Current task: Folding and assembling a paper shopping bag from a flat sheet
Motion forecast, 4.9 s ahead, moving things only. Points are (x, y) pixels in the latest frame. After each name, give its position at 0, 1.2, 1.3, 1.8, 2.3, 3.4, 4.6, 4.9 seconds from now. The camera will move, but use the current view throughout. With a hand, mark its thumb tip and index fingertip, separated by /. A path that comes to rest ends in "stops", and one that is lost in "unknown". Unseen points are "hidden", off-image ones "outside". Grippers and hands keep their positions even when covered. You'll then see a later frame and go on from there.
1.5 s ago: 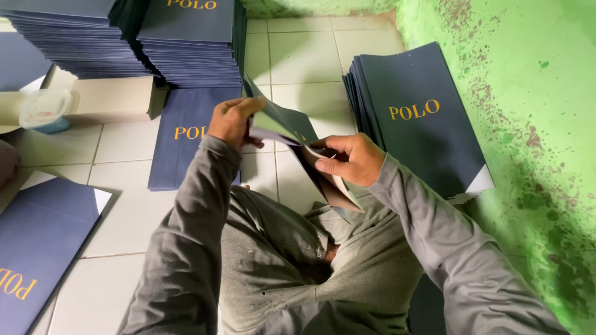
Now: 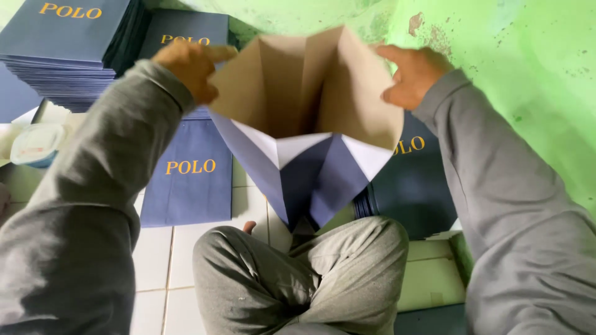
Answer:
navy paper shopping bag: (305, 126) (306, 122) (305, 116) (300, 133) (311, 133) (334, 136) (327, 132) (308, 126)
left hand: (211, 90)/(233, 51) (305, 170)/(293, 175) (305, 167)/(290, 174) (260, 225)/(288, 178) (258, 206)/(300, 211) (291, 204)/(293, 199) (286, 169)/(273, 142) (279, 170)/(274, 141)
right hand: (383, 96)/(376, 48) (321, 155)/(354, 152) (306, 143)/(359, 149) (348, 217)/(329, 179) (353, 181)/(352, 181) (363, 172)/(384, 166) (357, 166)/(361, 140) (300, 208)/(296, 155)

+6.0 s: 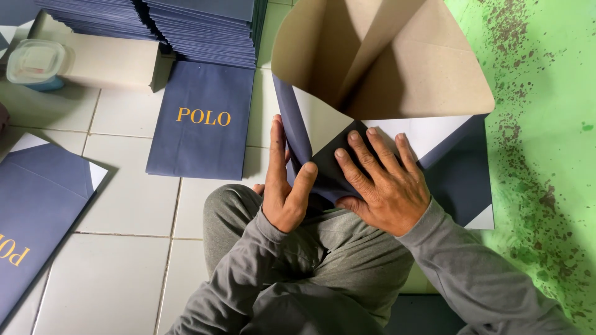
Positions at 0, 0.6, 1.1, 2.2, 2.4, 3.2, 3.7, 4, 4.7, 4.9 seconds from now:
navy paper shopping bag: (368, 107) (359, 99) (360, 95) (370, 97) (373, 97) (371, 99) (383, 114) (380, 124) (368, 112) (372, 114)
left hand: (309, 165)/(275, 122) (302, 144)/(262, 110) (297, 133)/(260, 105) (282, 80)/(291, 91) (286, 73)/(284, 109) (279, 96)/(281, 104) (301, 134)/(299, 111) (297, 125)/(292, 108) (281, 139)/(271, 154) (283, 138)/(273, 156)
right hand: (333, 206)/(337, 151) (328, 213)/(329, 155) (321, 216)/(324, 159) (324, 211)/(321, 163) (326, 210)/(320, 164) (320, 211)/(322, 158) (315, 79)/(306, 84) (312, 77)/(312, 95) (317, 48)/(316, 70) (288, 80)/(302, 85)

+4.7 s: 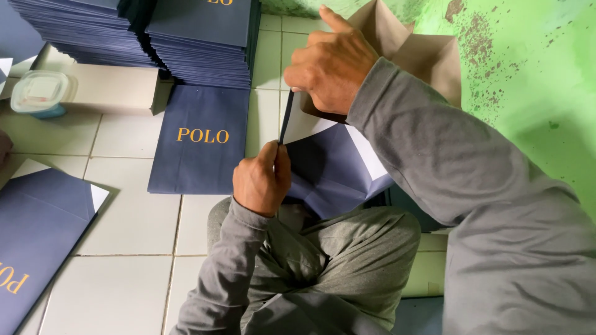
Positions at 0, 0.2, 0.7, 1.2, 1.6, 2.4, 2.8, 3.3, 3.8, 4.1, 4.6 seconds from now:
navy paper shopping bag: (359, 121) (362, 123) (349, 118) (359, 120) (353, 119) (345, 119) (348, 118) (347, 116) (353, 113) (362, 113) (351, 114)
left hand: (281, 150)/(272, 164) (283, 148)/(274, 165) (280, 144)/(274, 163) (283, 143)/(281, 132) (371, 197)/(341, 152) (383, 196)/(351, 156) (377, 191)/(383, 174) (387, 179)/(376, 162) (384, 179)/(382, 172) (389, 178)/(386, 176) (346, 182)/(278, 134)
right hand: (311, 68)/(310, 87) (286, 97)/(298, 101) (339, 54)/(347, 50) (389, 160)/(382, 122) (391, 157)/(370, 127) (380, 160)/(348, 124) (390, 152)/(363, 118) (435, 148)/(423, 134) (429, 134)/(430, 149) (398, 161)/(406, 173) (408, 167)/(418, 137)

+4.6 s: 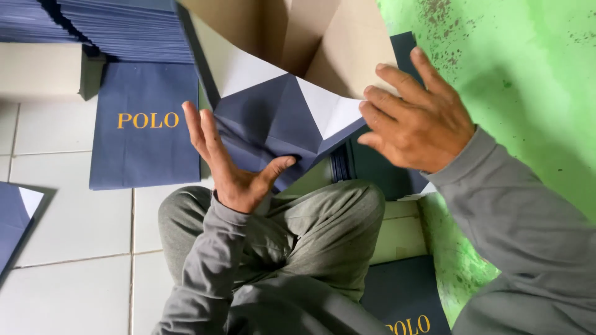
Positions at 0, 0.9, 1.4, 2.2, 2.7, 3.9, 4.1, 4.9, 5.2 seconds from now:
navy paper shopping bag: (291, 84) (337, 83) (338, 88) (327, 88) (313, 73) (283, 77) (289, 73) (336, 98) (329, 109)
left hand: (292, 161)/(204, 112) (317, 153)/(251, 101) (303, 143)/(297, 128) (284, 150)/(281, 130) (242, 121)/(255, 104) outside (285, 137)/(307, 25) (292, 149)/(294, 139) (288, 147)/(289, 139)
right hand: (360, 139)/(366, 105) (310, 107)/(304, 84) (324, 152)/(321, 130) (353, 160)/(364, 135) (393, 95)/(390, 85) (358, 134)/(370, 102) (341, 120)/(381, 105) (371, 130)/(362, 115) (383, 126)/(373, 106)

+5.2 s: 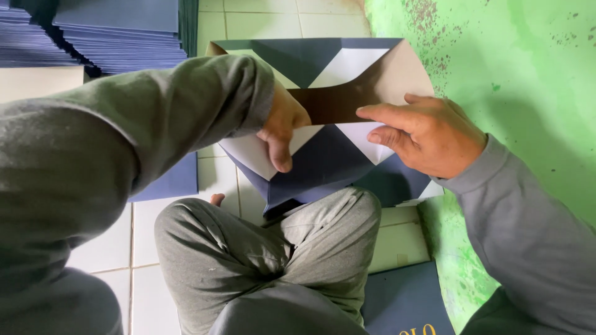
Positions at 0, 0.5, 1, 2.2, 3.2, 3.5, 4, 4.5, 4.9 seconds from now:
navy paper shopping bag: (317, 121) (307, 114) (312, 116) (315, 106) (323, 109) (325, 105) (330, 102) (345, 100) (339, 100)
left hand: (278, 159)/(280, 151) (259, 156)/(264, 141) (264, 153)/(278, 144) (265, 162)/(262, 130) (288, 175)/(263, 136) (286, 174)/(262, 137) (273, 155)/(268, 132) (280, 136)/(272, 145) (268, 63)/(261, 80)
right hand: (371, 135)/(360, 116) (360, 127)/(348, 95) (346, 141)/(344, 99) (280, 206)/(282, 137) (288, 194)/(274, 142) (295, 189)/(273, 140) (294, 183)/(274, 142) (287, 182)/(282, 148) (285, 180)/(271, 141)

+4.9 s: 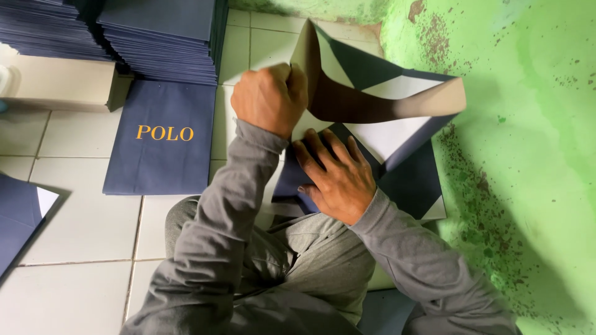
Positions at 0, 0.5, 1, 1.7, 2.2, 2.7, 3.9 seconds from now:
navy paper shopping bag: (359, 114) (354, 118) (329, 107) (328, 101) (335, 101) (335, 101) (365, 118)
left hand: (297, 74)/(289, 88) (284, 137)/(283, 128) (254, 111)/(252, 112) (348, 150)/(352, 135) (372, 150)/(366, 145) (362, 153)/(357, 149) (313, 159)/(310, 141)
right hand: (299, 183)/(293, 144) (317, 187)/(317, 148) (387, 147)/(374, 122) (393, 126)/(389, 116) (392, 126)/(388, 136) (418, 110)/(399, 120) (337, 160)/(342, 154)

